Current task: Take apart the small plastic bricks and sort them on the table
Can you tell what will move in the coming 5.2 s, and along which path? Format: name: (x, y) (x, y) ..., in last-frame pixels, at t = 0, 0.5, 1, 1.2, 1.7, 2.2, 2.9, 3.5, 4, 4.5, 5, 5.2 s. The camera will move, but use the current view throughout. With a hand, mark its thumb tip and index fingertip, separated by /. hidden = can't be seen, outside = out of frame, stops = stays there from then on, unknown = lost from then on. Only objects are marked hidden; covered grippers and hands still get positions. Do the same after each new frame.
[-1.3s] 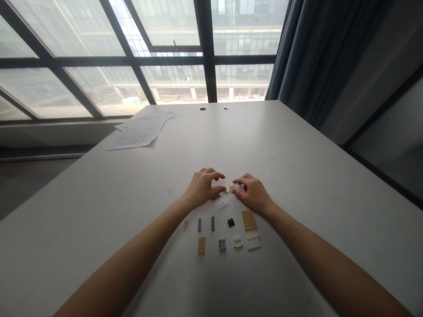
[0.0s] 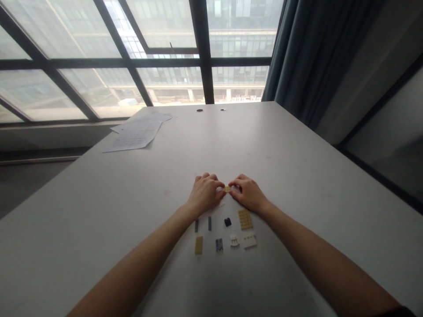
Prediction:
small square tan plate: (228, 189) (228, 188) (227, 188) (228, 188) (228, 187) (228, 187) (227, 187) (257, 178) (258, 179) stops
left hand: (225, 191)/(225, 189) (202, 186)/(202, 184) (216, 189)/(219, 186) (218, 188)/(220, 191) (223, 193)/(224, 195) (224, 192)/(226, 190) (215, 188)/(216, 187) (194, 192)/(195, 190) (206, 194)/(211, 189) (205, 197)/(209, 194) (198, 197)/(199, 195) (181, 203)/(182, 203)
right hand: (231, 191)/(228, 187) (228, 193)/(227, 185) (228, 192)/(226, 184) (229, 192)/(228, 186) (229, 191)/(228, 187) (229, 190)/(228, 185) (226, 190)/(226, 186) (256, 182)/(254, 181) (260, 181)/(258, 176) (260, 181)/(257, 179) (223, 196)/(219, 192) (217, 195)/(214, 193)

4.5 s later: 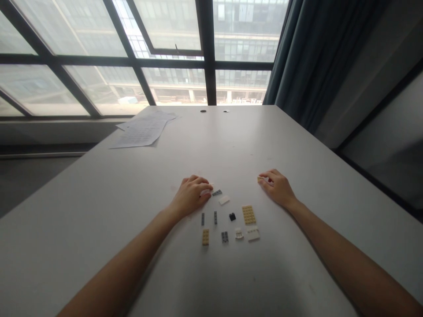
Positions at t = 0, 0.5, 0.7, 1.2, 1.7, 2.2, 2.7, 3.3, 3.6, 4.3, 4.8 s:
narrow gray strip: (217, 193) (217, 193) (217, 193) (221, 189) (251, 192) (257, 197) (264, 223) (301, 198) (248, 186) (228, 179) (227, 183)
wide white brick: (253, 234) (253, 234) (253, 234) (253, 234) (253, 234) (253, 234) (258, 236) (265, 196) (227, 184) (224, 186) (222, 184)
left hand: (210, 193)/(213, 191) (203, 193)/(204, 192) (188, 198)/(189, 198) (172, 206)/(173, 204) (175, 213)/(178, 210) (202, 243)/(209, 234) (261, 288)/(260, 243) (278, 223)/(264, 202) (229, 193)/(229, 188) (220, 186)/(221, 187) (221, 187)/(223, 180)
right hand: (261, 180)/(259, 178) (227, 193)/(223, 189) (221, 192)/(218, 191) (228, 189)/(226, 189) (255, 189)/(255, 189) (263, 196)/(259, 195) (270, 221)/(267, 223) (307, 198)/(306, 197) (254, 185)/(253, 185) (232, 181)/(230, 182) (229, 187)/(227, 182)

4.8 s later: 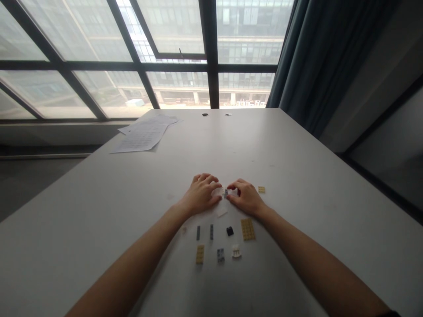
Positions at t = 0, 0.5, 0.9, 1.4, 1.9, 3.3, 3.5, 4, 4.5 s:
narrow gray strip: (198, 232) (198, 232) (198, 232) (198, 232) (199, 233) (227, 189) stops
left hand: (220, 196)/(222, 189) (222, 196)/(223, 189) (223, 196)/(220, 190) (216, 203)/(216, 193) (197, 238)/(201, 230) (231, 196)/(230, 190) (231, 196)/(230, 188) (197, 231)/(201, 223) (208, 268)/(213, 242)
right hand: (228, 196)/(226, 190) (228, 196)/(227, 190) (228, 196)/(226, 189) (229, 196)/(227, 188) (230, 194)/(228, 189) (236, 184)/(233, 181) (237, 184)/(234, 182) (234, 190)/(231, 188) (231, 233)/(226, 230)

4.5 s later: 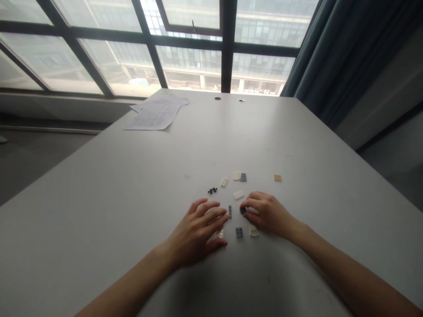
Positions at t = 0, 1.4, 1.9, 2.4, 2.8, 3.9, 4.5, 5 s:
small square tan plate: (278, 178) hidden (277, 177) (276, 177) (278, 175) (310, 185) stops
black square brick: (243, 210) (234, 208) stops
large tan plate: (264, 212) (264, 212) (264, 212) (264, 212) (264, 212) (264, 212) (285, 206) (299, 206)
left hand: (227, 241)/(231, 219) (180, 185)/(175, 177) (181, 187)/(175, 172) (226, 193)/(229, 171) (257, 199)/(249, 178) (249, 176)/(244, 157) (230, 201)/(229, 181) (307, 231)/(294, 202)
right hand: (246, 214)/(241, 211) (272, 179)/(270, 180) (282, 173)/(281, 170) (279, 178)/(280, 169) (276, 179)/(273, 172) (306, 189)/(303, 180) (290, 214)/(279, 207) (316, 212)/(306, 205)

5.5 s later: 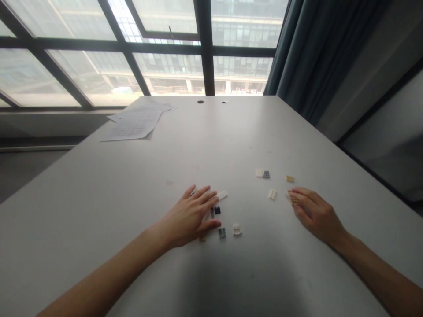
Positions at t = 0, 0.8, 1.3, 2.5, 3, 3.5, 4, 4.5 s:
narrow gray strip: (213, 212) (213, 212) (213, 212) (213, 212) (213, 212) (234, 206) (245, 202) (245, 202)
black knobbed piece: (194, 194) (194, 194) (197, 193) (242, 181) stops
black square brick: (217, 210) (217, 210) (217, 210) (217, 210) (217, 210) (238, 204) (250, 199) (250, 199)
curved white brick: (237, 230) (237, 230) (240, 230) (284, 212) stops
left hand: (221, 222)/(222, 199) (195, 197)/(198, 181) (191, 223)/(198, 194) (247, 203)/(245, 180) (203, 254)/(212, 219) (235, 242)/(236, 216) (214, 243)/(222, 212) (233, 297)/(242, 234)
right hand: (297, 205)/(289, 196) (289, 218)/(279, 211) (248, 245)/(236, 234) (291, 224)/(283, 216) (291, 225)/(284, 219) stops

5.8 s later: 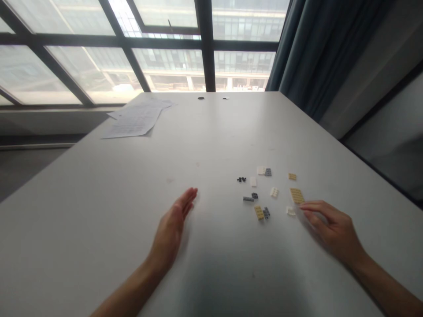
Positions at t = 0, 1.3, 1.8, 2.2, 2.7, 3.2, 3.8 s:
narrow gray strip: (249, 199) (249, 199) (249, 199) (249, 199) (249, 199) (249, 199) (141, 233)
black square brick: (254, 195) (254, 195) (254, 195) (254, 195) (254, 195) (254, 195) (132, 232)
rectangular tan brick: (259, 213) (259, 213) (259, 213) (254, 204) (230, 216) (202, 230) hidden
wide gray brick: (266, 213) (266, 213) (266, 213) (265, 212) (255, 225) (243, 241) hidden
wide white brick: (261, 170) (261, 170) (261, 170) (243, 173) hidden hidden hidden
left hand: (178, 208)/(194, 193) (198, 291)/(203, 229) (268, 244)/(260, 195) (262, 216)/(254, 182) (208, 243)/(206, 203) (189, 244)/(186, 202) (155, 230)/(150, 202)
right hand: (307, 213)/(302, 211) (250, 296)/(231, 246) (271, 202)/(283, 174) (247, 188)/(247, 173) (190, 227)/(193, 194) (234, 267)/(217, 213) (152, 243)/(147, 200)

